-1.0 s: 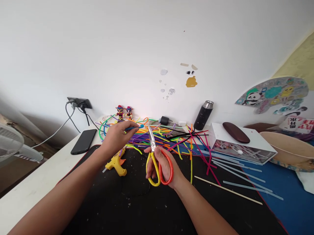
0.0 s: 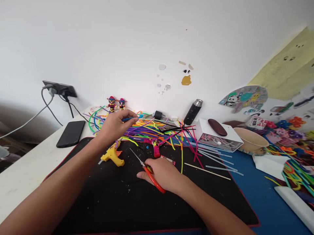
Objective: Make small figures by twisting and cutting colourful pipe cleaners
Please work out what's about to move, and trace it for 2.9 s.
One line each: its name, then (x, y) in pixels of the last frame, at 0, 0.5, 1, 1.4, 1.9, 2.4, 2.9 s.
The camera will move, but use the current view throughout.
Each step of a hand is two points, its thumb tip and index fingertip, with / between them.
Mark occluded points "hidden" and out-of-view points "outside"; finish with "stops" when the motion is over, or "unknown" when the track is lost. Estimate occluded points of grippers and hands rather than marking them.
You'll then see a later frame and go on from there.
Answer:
scissors with red and yellow handles: (148, 171) (145, 182) stops
blue pipe cleaner: (132, 118) (137, 123) (140, 129) (138, 128) (140, 127) (144, 131) (144, 130)
pink lighter: (168, 160) (165, 159) (163, 159) (164, 164) (160, 144) (167, 140) (164, 145)
left hand: (137, 119)/(136, 119) (142, 124)/(141, 126) (146, 130)/(143, 131) (146, 129)/(143, 131) (145, 128)/(141, 129) (149, 132)/(147, 132) (149, 129)/(144, 132)
right hand: (136, 176)/(147, 173) (155, 168)/(156, 165) (162, 161)/(165, 160) (157, 151)/(162, 157) (156, 132)/(156, 138) (166, 127)/(157, 136) (161, 133)/(157, 140)

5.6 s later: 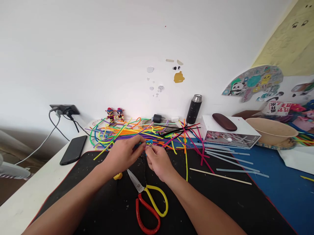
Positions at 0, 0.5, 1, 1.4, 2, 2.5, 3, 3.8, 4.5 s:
left hand: (144, 145)/(143, 147) (144, 141)/(139, 149) (143, 141)/(136, 150) (144, 142)/(135, 152) (144, 140)/(140, 141) (141, 142)/(142, 142) (140, 142)/(141, 142) (142, 144)/(143, 145) (142, 142)/(143, 143)

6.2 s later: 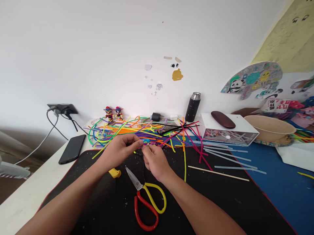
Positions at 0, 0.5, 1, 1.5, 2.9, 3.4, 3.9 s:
pink lighter: (147, 150) (147, 150) (148, 149) (152, 147) (154, 145) (154, 144) (159, 140)
left hand: (144, 141)/(137, 150) (141, 140)/(136, 148) (140, 140)/(138, 145) (140, 140)/(137, 143) (139, 140)/(140, 141) (140, 142)/(141, 143) (140, 149)/(139, 151)
right hand: (139, 145)/(148, 155) (140, 144)/(149, 154) (142, 141)/(149, 153) (148, 136)/(152, 151) (152, 132)/(151, 145) (147, 137)/(153, 145) (155, 131)/(155, 137)

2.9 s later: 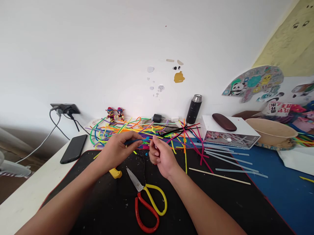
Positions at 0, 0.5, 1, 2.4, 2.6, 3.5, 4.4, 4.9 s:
scissors with red and yellow handles: (144, 195) (144, 195) (144, 195) (144, 195) (144, 195) (144, 195) (149, 191) (151, 186)
blue pipe cleaner: (140, 141) (141, 142) hidden hidden (133, 133) (131, 133) (133, 135) (135, 135)
pink lighter: (156, 146) (156, 145) (161, 142) (155, 150) (151, 150) (170, 157) (166, 161) (166, 161)
left hand: (141, 141)/(141, 142) (142, 143)/(143, 144) (141, 150)/(140, 151) (137, 140)/(135, 144) (132, 133)/(130, 138) (130, 139)/(129, 141) (131, 140)/(132, 142) (135, 140)/(134, 142)
right hand: (154, 134)/(152, 147) (149, 138)/(154, 146) (157, 133)/(156, 138) (146, 139)/(147, 147) (141, 144)/(141, 151) (162, 161)/(166, 159) (147, 204)/(149, 193) (141, 194)/(151, 184)

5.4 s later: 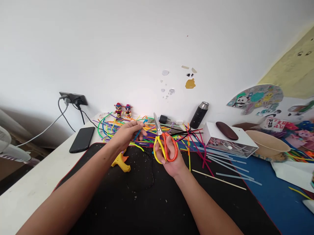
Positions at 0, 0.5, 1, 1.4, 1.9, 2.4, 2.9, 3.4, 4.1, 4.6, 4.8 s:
scissors with red and yellow handles: (162, 140) (162, 145) (158, 153) (157, 155) (159, 155) (160, 155) (154, 160) (152, 166) (163, 152) (163, 152) (159, 155)
blue pipe cleaner: (140, 131) (143, 134) (140, 135) (145, 139) (146, 146) (147, 148) (138, 153) (143, 157) (139, 163) stops
left hand: (146, 124)/(143, 129) (151, 127)/(146, 131) (149, 126)/(142, 132) (153, 132)/(146, 138) (158, 137)/(151, 141) (160, 137)/(153, 142) (150, 145)/(145, 146) (147, 150)/(146, 151) (147, 150)/(147, 150) (147, 145)/(149, 146) (146, 142)/(146, 142)
right hand: (168, 135)/(159, 146) (170, 141)/(157, 142) (156, 149)/(149, 143) (150, 152)/(147, 147) (152, 151)/(149, 147) (152, 150)/(151, 149) (145, 155)/(144, 154) (143, 156)/(146, 162) (160, 143)/(155, 147) (161, 143)/(155, 147) (153, 148)/(150, 153)

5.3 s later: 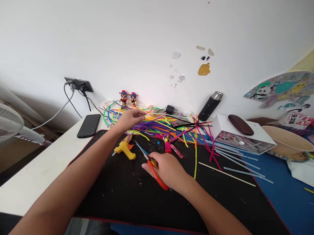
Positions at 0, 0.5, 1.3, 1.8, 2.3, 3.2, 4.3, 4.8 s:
scissors with red and yellow handles: (151, 166) (149, 177) (153, 180) stops
small blue pipe cleaner coil: (146, 115) (154, 130) (162, 134) (164, 138) (166, 138) (170, 136) stops
left hand: (147, 119)/(146, 116) (155, 133)/(154, 132) (164, 135)/(162, 132) (169, 138)/(167, 133) (169, 138)/(167, 132) (172, 139)/(170, 135) (169, 138)/(169, 137) (167, 136)/(168, 137)
right hand: (142, 165)/(149, 164) (147, 186)/(151, 176) (168, 137)/(165, 138) (166, 139)/(164, 137) (167, 139)/(165, 139) (172, 133)/(170, 138) stops

